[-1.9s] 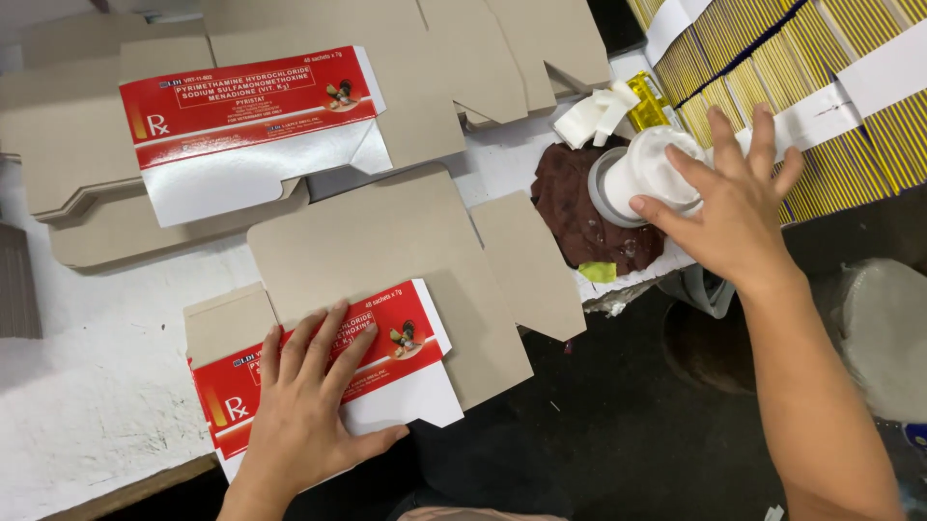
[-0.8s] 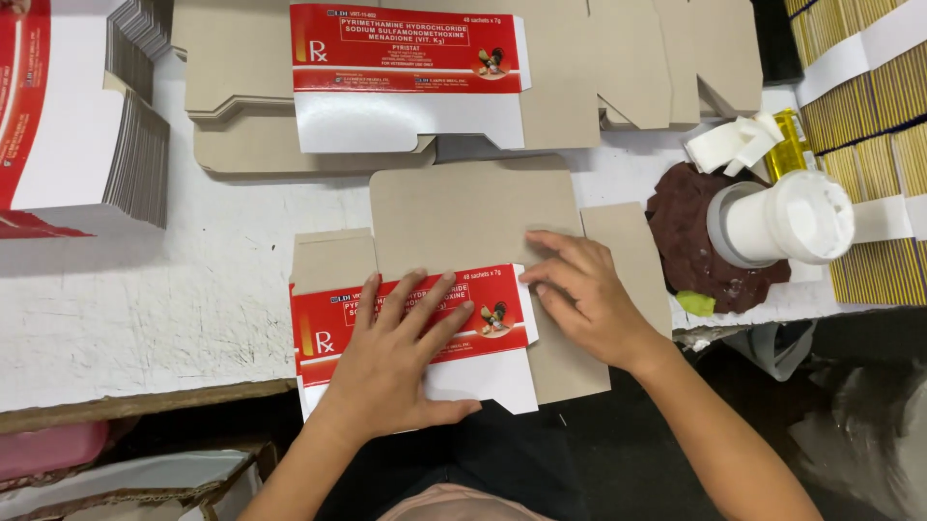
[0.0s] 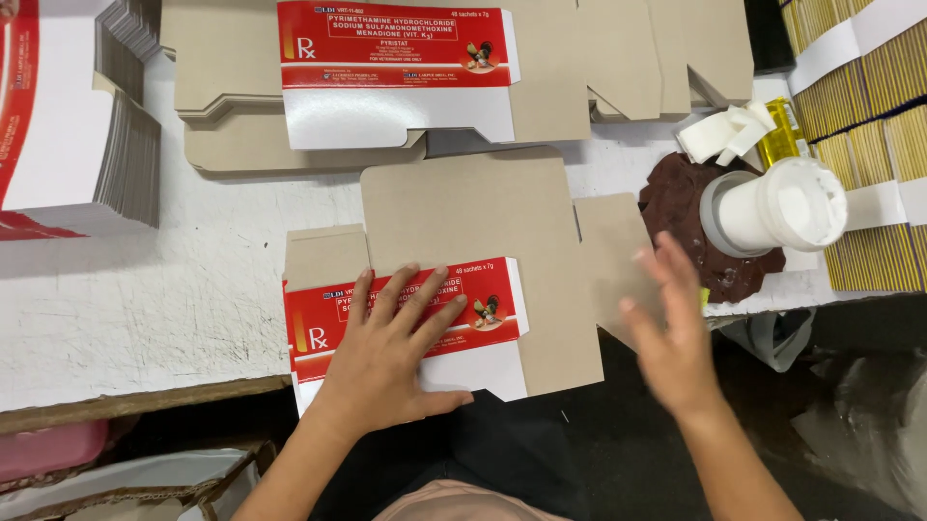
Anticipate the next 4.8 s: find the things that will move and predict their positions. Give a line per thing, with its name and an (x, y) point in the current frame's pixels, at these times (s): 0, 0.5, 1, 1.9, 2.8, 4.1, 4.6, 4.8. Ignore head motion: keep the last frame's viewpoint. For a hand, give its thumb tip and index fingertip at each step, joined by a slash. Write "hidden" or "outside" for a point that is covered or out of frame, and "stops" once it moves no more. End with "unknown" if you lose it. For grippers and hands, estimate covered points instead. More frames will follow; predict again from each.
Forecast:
red and white medicine carton with barcode panel: (456, 287) (441, 285) (434, 287) (442, 304) (426, 253) hidden hidden hidden
flat red and white medicine carton: (463, 46) (463, 46) (463, 46) (463, 35) (461, 320) (472, 310) (472, 310) hidden
flat red and white medicine carton: hidden hidden hidden hidden (465, 25) (523, 20) (114, 75) (487, 257)
left hand: (467, 402)/(459, 298) (463, 403)/(456, 299) (467, 401)/(456, 298) (541, 358)/(526, 292) (540, 509)/(530, 463) (363, 8)/outside outside (156, 359)/(142, 295)
right hand: (617, 315)/(617, 273) (550, 308)/(557, 242) (533, 308)/(547, 244) (503, 160)/(486, 76) (530, 307)/(545, 243) (540, 300)/(561, 237) (550, 294)/(586, 229) (604, 294)/(635, 220)

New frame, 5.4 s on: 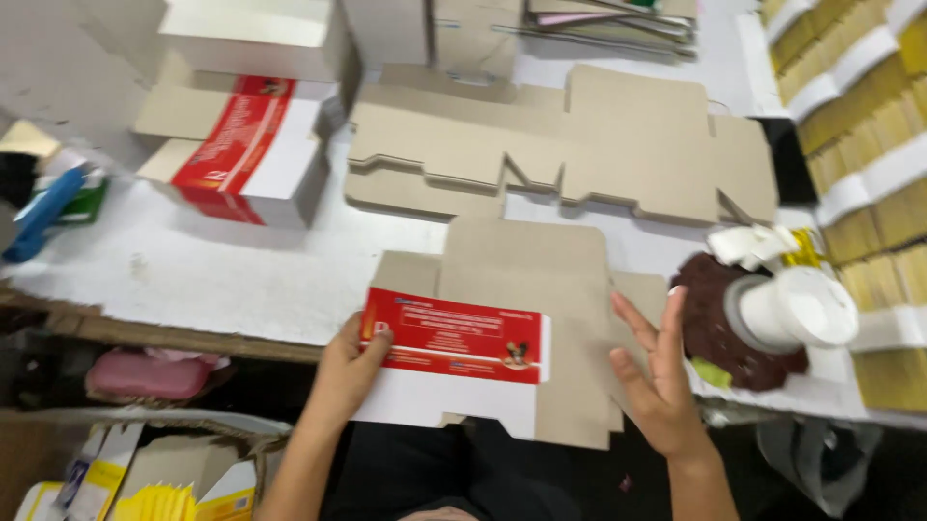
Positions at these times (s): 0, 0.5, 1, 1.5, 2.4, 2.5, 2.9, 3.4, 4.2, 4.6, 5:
flat red and white medicine carton: (500, 336) (513, 333) (507, 322) (503, 322) (515, 338) (517, 342) (516, 342) (514, 338) (519, 344) stops
left hand: (386, 330)/(388, 311) (383, 335)/(382, 320) (382, 339)/(379, 320) (380, 336)/(378, 320) (387, 334)/(386, 323) (388, 334)/(385, 322) (387, 334)/(386, 320) (384, 332)/(385, 323) (383, 340)/(370, 316) (387, 338)/(373, 309) (400, 342)/(374, 308)
right hand: (621, 353)/(691, 285) (565, 344)/(610, 285) (575, 340)/(621, 289) (589, 333)/(646, 297) (604, 349)/(682, 311) (605, 349)/(684, 312) (605, 349)/(684, 312) (605, 345)/(687, 309) (597, 347)/(677, 306) (598, 346)/(675, 304) (620, 344)/(688, 301)

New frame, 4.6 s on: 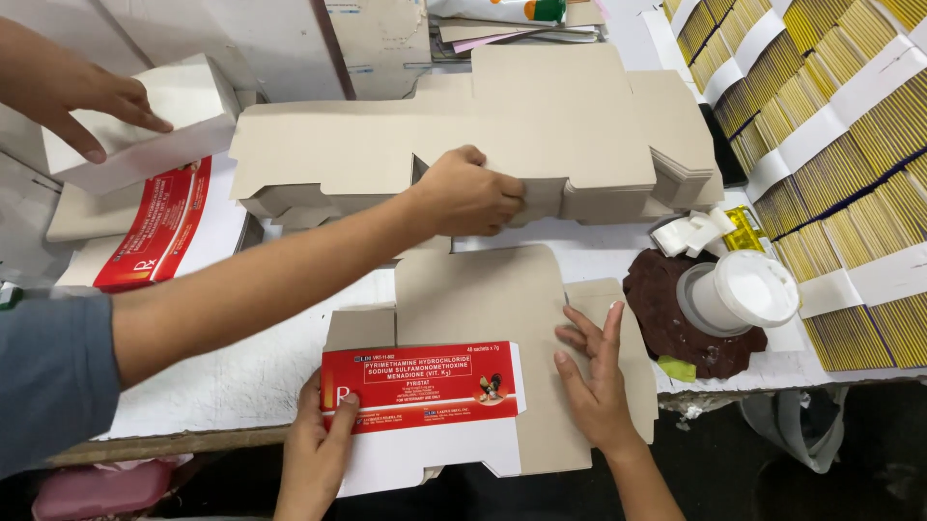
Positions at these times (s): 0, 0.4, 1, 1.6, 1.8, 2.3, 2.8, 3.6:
red and white medicine carton with barcode panel: hidden hidden hidden hidden hidden (452, 351) (452, 351) (474, 352)
flat red and white medicine carton: hidden hidden hidden (485, 362) (485, 362) (487, 360) (500, 126) (485, 161)
flat red and white medicine carton: (485, 368) (487, 369) (482, 370) (474, 141) (459, 143) stops
left hand: (350, 396)/(333, 368) (364, 398)/(332, 368) (352, 423)/(326, 389) (349, 172)/(297, 137) (345, 341)/(288, 305) (374, 425)/(339, 384) (345, 180)/(296, 139) (414, 400)/(393, 362)
right hand: (560, 355)/(621, 299) (580, 349)/(634, 292) (579, 391)/(633, 326) (581, 388)/(641, 324) (584, 393)/(633, 326) (578, 387)/(629, 325) (673, 373)/(775, 351) (521, 221)/(506, 173)

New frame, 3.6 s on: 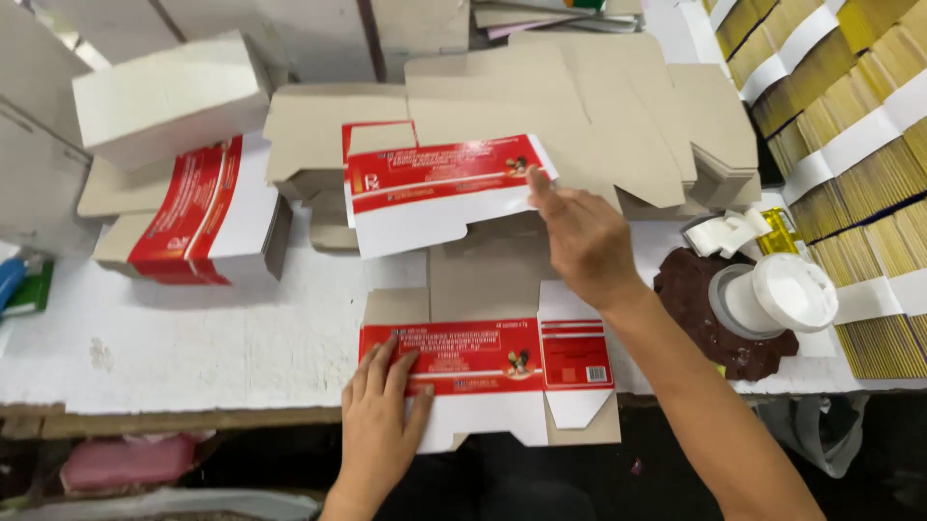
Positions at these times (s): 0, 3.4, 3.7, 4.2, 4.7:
flat red and white medicine carton: (510, 152) hidden (751, 205) (476, 380) (520, 296)
flat red and white medicine carton: (485, 127) hidden hidden (467, 321) hidden
left hand: (428, 389)/(409, 350) (423, 382)/(399, 349) (364, 378)/(378, 345) (347, 380)/(335, 365) (303, 396)/(296, 376)
right hand: (544, 215)/(533, 165) (810, 300)/(829, 228) (643, 373)/(626, 323) (595, 368)/(643, 302) (758, 336)/(835, 276)

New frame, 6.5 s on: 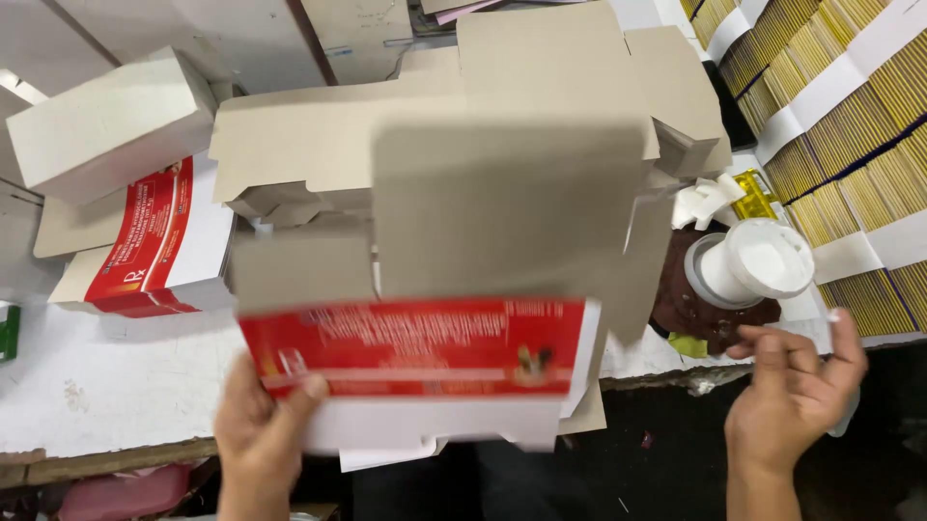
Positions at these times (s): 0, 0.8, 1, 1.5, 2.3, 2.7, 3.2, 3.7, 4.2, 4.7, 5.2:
flat red and white medicine carton: (471, 297) (494, 118) (519, 116) (521, 117) (524, 109) (528, 114) (522, 113) (518, 93) (522, 124) (537, 30) outside
left hand: (316, 376)/(298, 333) (358, 142)/(336, 125) (381, 145)/(351, 127) (402, 239)/(348, 192) (555, 399)/(536, 345) (551, 397)/(531, 344) stops
right hand: (761, 338)/(823, 316) (679, 329)/(718, 296) (648, 323)/(681, 288) (645, 331)/(680, 292) (530, 211)/(524, 141) (562, 162)/(537, 118) (536, 214)/(530, 138) (561, 157)/(548, 107) (541, 191)/(519, 142) (625, 106)/(650, 39) (827, 27)/outside

